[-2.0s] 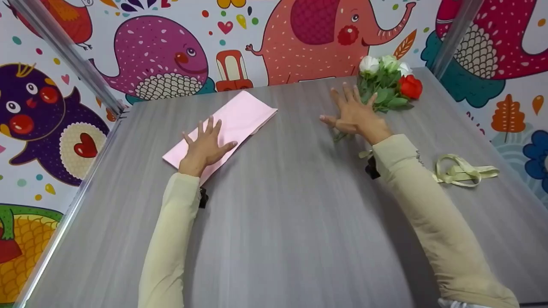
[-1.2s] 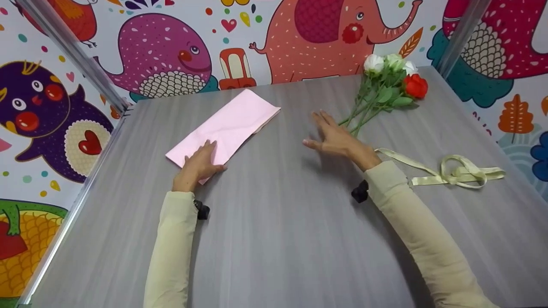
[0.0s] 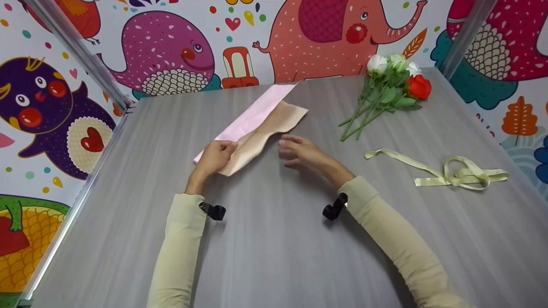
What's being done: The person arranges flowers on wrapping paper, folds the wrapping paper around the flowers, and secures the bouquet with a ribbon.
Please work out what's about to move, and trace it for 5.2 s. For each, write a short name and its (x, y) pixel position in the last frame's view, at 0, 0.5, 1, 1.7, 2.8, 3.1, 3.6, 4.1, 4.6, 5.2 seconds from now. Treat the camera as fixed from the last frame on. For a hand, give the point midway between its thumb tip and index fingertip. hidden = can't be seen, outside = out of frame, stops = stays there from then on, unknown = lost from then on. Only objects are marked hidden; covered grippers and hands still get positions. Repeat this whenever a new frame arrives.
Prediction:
pink wrapping paper: (255, 130) (265, 134) (264, 125) (265, 121) (268, 152) (268, 151) (269, 154) (262, 153) (256, 153) (256, 153)
left hand: (236, 152) (237, 148) (215, 139) (203, 147) (233, 177) (242, 179) (249, 178) (239, 176) (233, 177) (232, 177)
right hand: (280, 144) (288, 138) (300, 138) (320, 132) (315, 138) (306, 150) (303, 161) (300, 164) (296, 167) unknown

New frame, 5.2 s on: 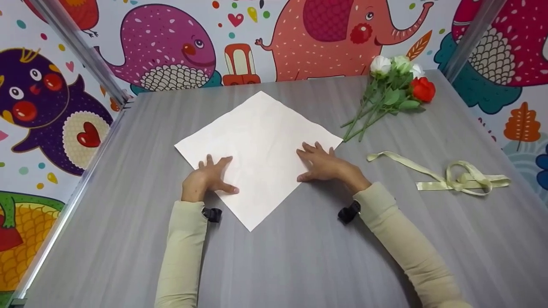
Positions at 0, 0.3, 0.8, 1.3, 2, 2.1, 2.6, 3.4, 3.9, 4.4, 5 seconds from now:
white rose: (371, 91) (371, 91) (371, 91) (371, 91) (371, 91) (371, 91) (370, 90) (370, 93) (358, 87) (334, 86) (298, 92)

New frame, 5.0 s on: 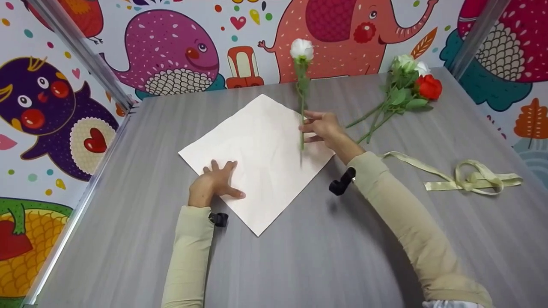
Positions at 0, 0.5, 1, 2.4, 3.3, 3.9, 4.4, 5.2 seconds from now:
white rose: (302, 93) (276, 99) (261, 106) (245, 123) stops
right hand: (301, 123) (276, 128) (262, 136) (247, 149) (248, 149) (262, 135) (290, 126) (333, 120)

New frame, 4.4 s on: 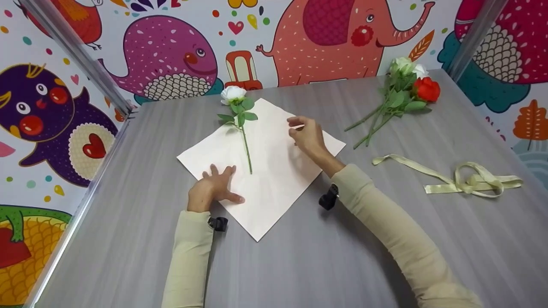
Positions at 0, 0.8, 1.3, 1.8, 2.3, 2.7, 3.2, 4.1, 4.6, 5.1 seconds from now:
pale green rose: (390, 96) (390, 96) (390, 96) (390, 96) (390, 95) (390, 96) (387, 98) (379, 101) (372, 93) (357, 88)
right hand: (289, 130) (332, 123) (361, 122) (372, 123) (375, 125) (376, 126) (379, 127) (370, 129) (362, 125) (349, 122)

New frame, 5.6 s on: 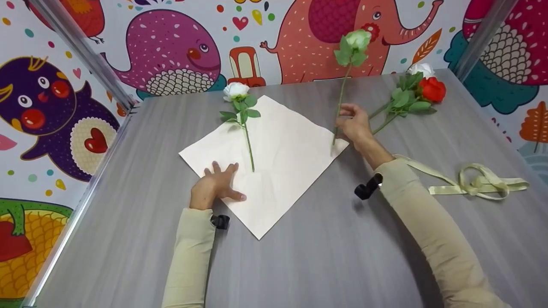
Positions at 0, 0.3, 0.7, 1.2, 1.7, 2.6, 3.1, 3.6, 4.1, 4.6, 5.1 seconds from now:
pale green rose: (345, 81) (333, 81) (312, 84) (295, 91) (280, 98) (258, 116) (256, 121) stops
right hand: (338, 119) (327, 118) (310, 121) (293, 125) (280, 133) (261, 142) (257, 146) (256, 149) (256, 152) (276, 139) (301, 129)

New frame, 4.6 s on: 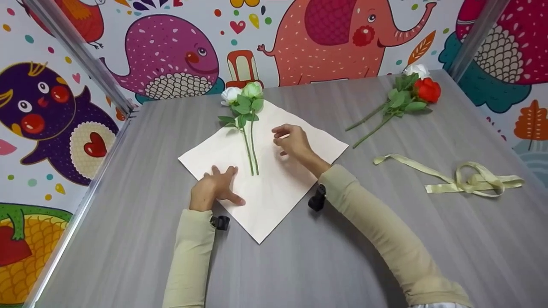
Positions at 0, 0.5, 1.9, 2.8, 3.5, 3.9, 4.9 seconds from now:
right hand: (274, 141) (299, 130) (375, 128) (379, 130) (376, 138) (379, 136) (377, 122)

